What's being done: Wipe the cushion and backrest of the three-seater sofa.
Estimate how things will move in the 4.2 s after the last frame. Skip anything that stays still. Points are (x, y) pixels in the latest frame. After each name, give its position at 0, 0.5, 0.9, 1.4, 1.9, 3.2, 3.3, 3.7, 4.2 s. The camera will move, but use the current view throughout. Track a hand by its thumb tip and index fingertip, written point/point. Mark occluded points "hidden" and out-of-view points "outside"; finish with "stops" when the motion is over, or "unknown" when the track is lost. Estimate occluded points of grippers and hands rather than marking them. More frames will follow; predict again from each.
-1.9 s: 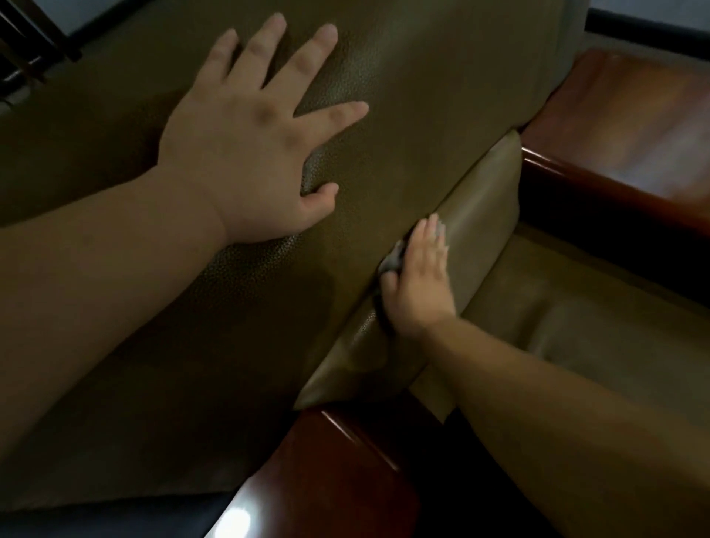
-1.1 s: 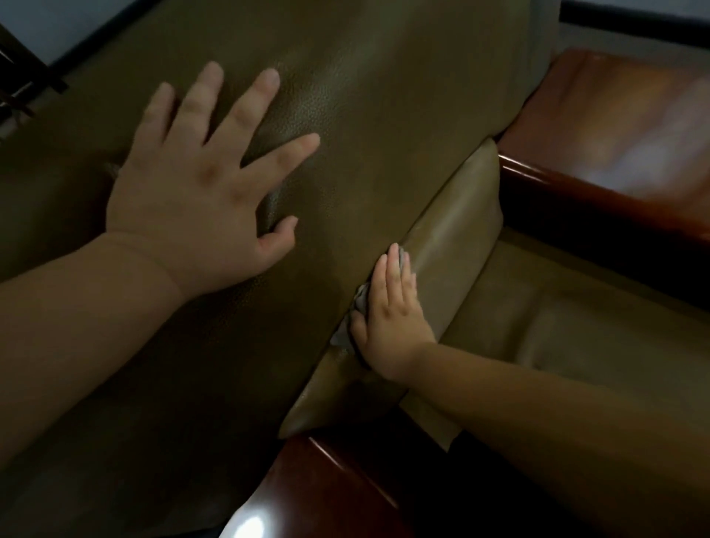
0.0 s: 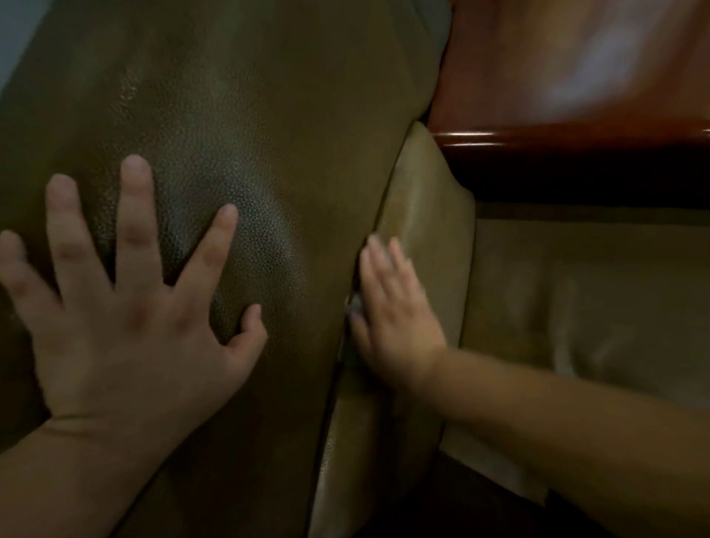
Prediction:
small gray cleaning cloth: (371, 292) (366, 294) (378, 297) (397, 211) (406, 191) (449, 208) (443, 253) (461, 238) (434, 286)
left hand: (244, 303)/(215, 199) (245, 299)/(211, 200) (352, 259)/(340, 174) (385, 242)/(391, 167) (385, 241)/(393, 164) (393, 253)/(395, 185) (395, 253)/(396, 184) (397, 266)/(396, 194) (396, 286)/(399, 203)
right hand: (352, 310)/(364, 253) (360, 307)/(367, 251) (366, 331)/(369, 271) (385, 243)/(390, 194) (396, 204)/(413, 159) (446, 192)/(467, 194) (439, 231)/(465, 224) (457, 220)/(476, 219) (422, 273)/(458, 265)

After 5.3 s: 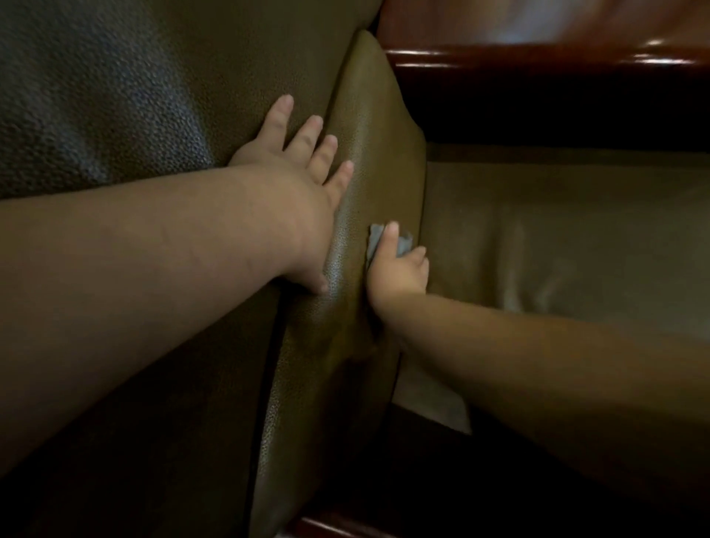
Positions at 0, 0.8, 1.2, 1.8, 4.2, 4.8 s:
small gray cleaning cloth: (388, 245) (370, 323) (310, 407) (341, 394) (303, 471) (423, 397)
left hand: (324, 285)/(345, 155) (331, 296)/(353, 150) (228, 487)/(252, 366) (232, 482)/(249, 369) (288, 401)/(305, 324) (375, 390)/(362, 322)
right hand: (391, 226)/(420, 249) (375, 303)/(399, 332) (302, 385)/(360, 391) (316, 390)/(378, 380) (275, 487)/(300, 470) (412, 441)/(435, 409)

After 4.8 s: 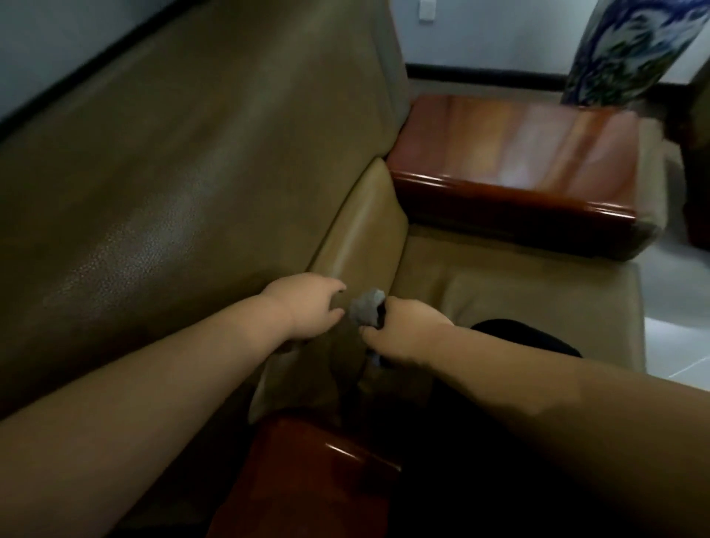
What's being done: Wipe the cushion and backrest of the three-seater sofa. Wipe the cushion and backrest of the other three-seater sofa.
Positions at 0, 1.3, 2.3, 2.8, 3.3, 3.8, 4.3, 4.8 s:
small gray cleaning cloth: (369, 312) outside outside outside outside outside outside outside
left hand: (346, 310)/(346, 284) outside outside outside outside outside stops
right hand: (359, 328)/(375, 326) outside outside outside outside outside outside outside

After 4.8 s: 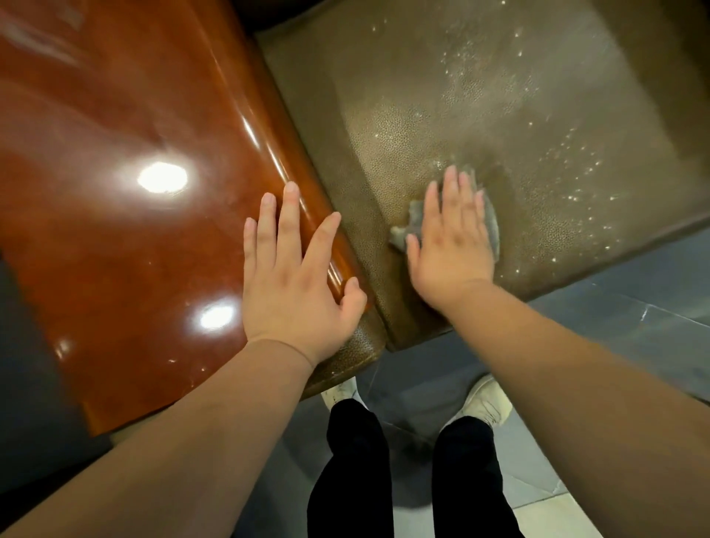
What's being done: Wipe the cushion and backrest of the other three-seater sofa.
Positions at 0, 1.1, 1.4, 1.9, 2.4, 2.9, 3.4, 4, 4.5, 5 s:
small gray cleaning cloth: (447, 220) (457, 268) (576, 208) (571, 191) (672, 125) outside (662, 99) (541, 132) (466, 145) (462, 149)
left hand: (349, 277)/(330, 215) (360, 276)/(347, 246) (383, 266)/(362, 245) (379, 263)/(360, 227) (529, 216)/(506, 164) (516, 216)/(491, 165) (507, 220)/(480, 171) (444, 187)/(403, 155) (446, 190)/(405, 155) (413, 202)/(377, 169)
right hand: (414, 233)/(442, 180) (443, 296)/(435, 246) (546, 214)/(600, 169) (536, 203)/(588, 154) (648, 136)/(695, 90) (676, 180)/outside (633, 121)/(670, 65) (530, 159)/(524, 102) (464, 173)/(442, 131) (457, 184)/(431, 154)

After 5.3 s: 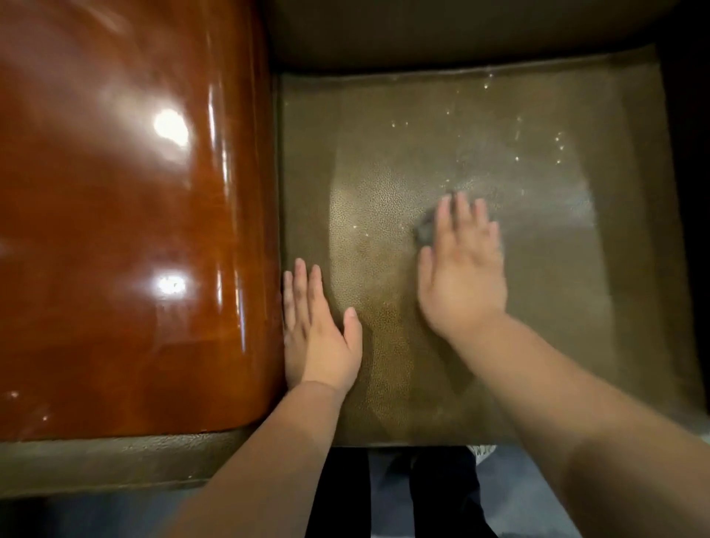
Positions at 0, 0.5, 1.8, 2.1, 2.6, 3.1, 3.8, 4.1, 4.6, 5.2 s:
small gray cleaning cloth: (449, 231) (341, 271) (387, 131) (341, 168) (312, 103) (505, 89) (348, 111) (492, 94) (563, 111) (644, 165)
left hand: (345, 308)/(308, 266) (348, 340)/(303, 296) (332, 220)/(290, 191) (342, 228)/(296, 199) (353, 242)/(305, 206) (352, 208)/(313, 173) (338, 137)/(313, 105) (343, 139)/(314, 104) (353, 137)/(326, 103) (430, 161)/(415, 120)
right hand: (426, 248)/(445, 198) (335, 291)/(324, 248) (381, 143)/(390, 104) (342, 177)/(326, 148) (316, 118)/(303, 79) (491, 102)/(511, 73) (343, 116)/(333, 83) (486, 100)/(502, 72) (559, 121)/(574, 90) (630, 175)/(657, 157)

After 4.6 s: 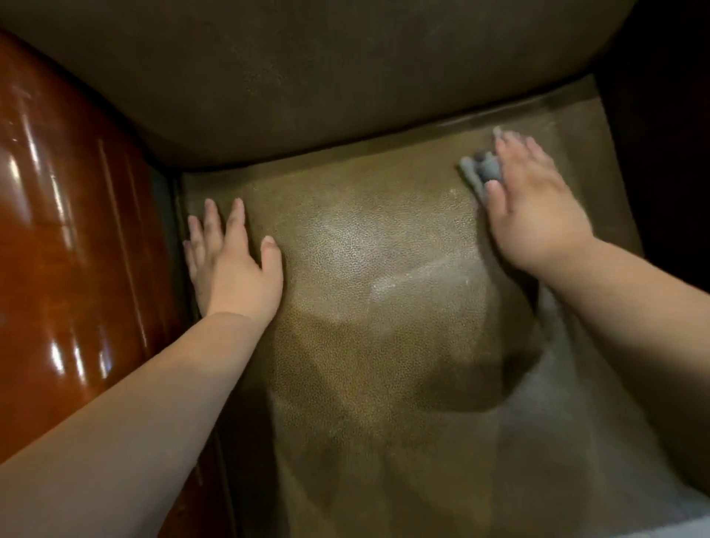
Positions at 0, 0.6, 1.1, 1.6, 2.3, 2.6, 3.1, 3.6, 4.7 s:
small gray cleaning cloth: (494, 172) (594, 223) (612, 234) (514, 166) (544, 121) (422, 158) (398, 173) (377, 199) (520, 107)
left hand: (264, 239)/(231, 200) (354, 256)/(331, 208) (403, 231)/(367, 187) (399, 236)/(364, 189) (394, 240)/(362, 193) (392, 244)/(359, 195) (397, 243)/(359, 193) (400, 245)/(349, 193) (192, 68)/(200, 14)
right hand: (491, 187)/(503, 144) (579, 241)/(608, 208) (595, 249)/(634, 214) (495, 177)/(517, 128) (532, 134)/(559, 95) (400, 171)/(411, 125) (390, 198)/(382, 155) (374, 196)/(359, 160) (538, 123)/(517, 102)

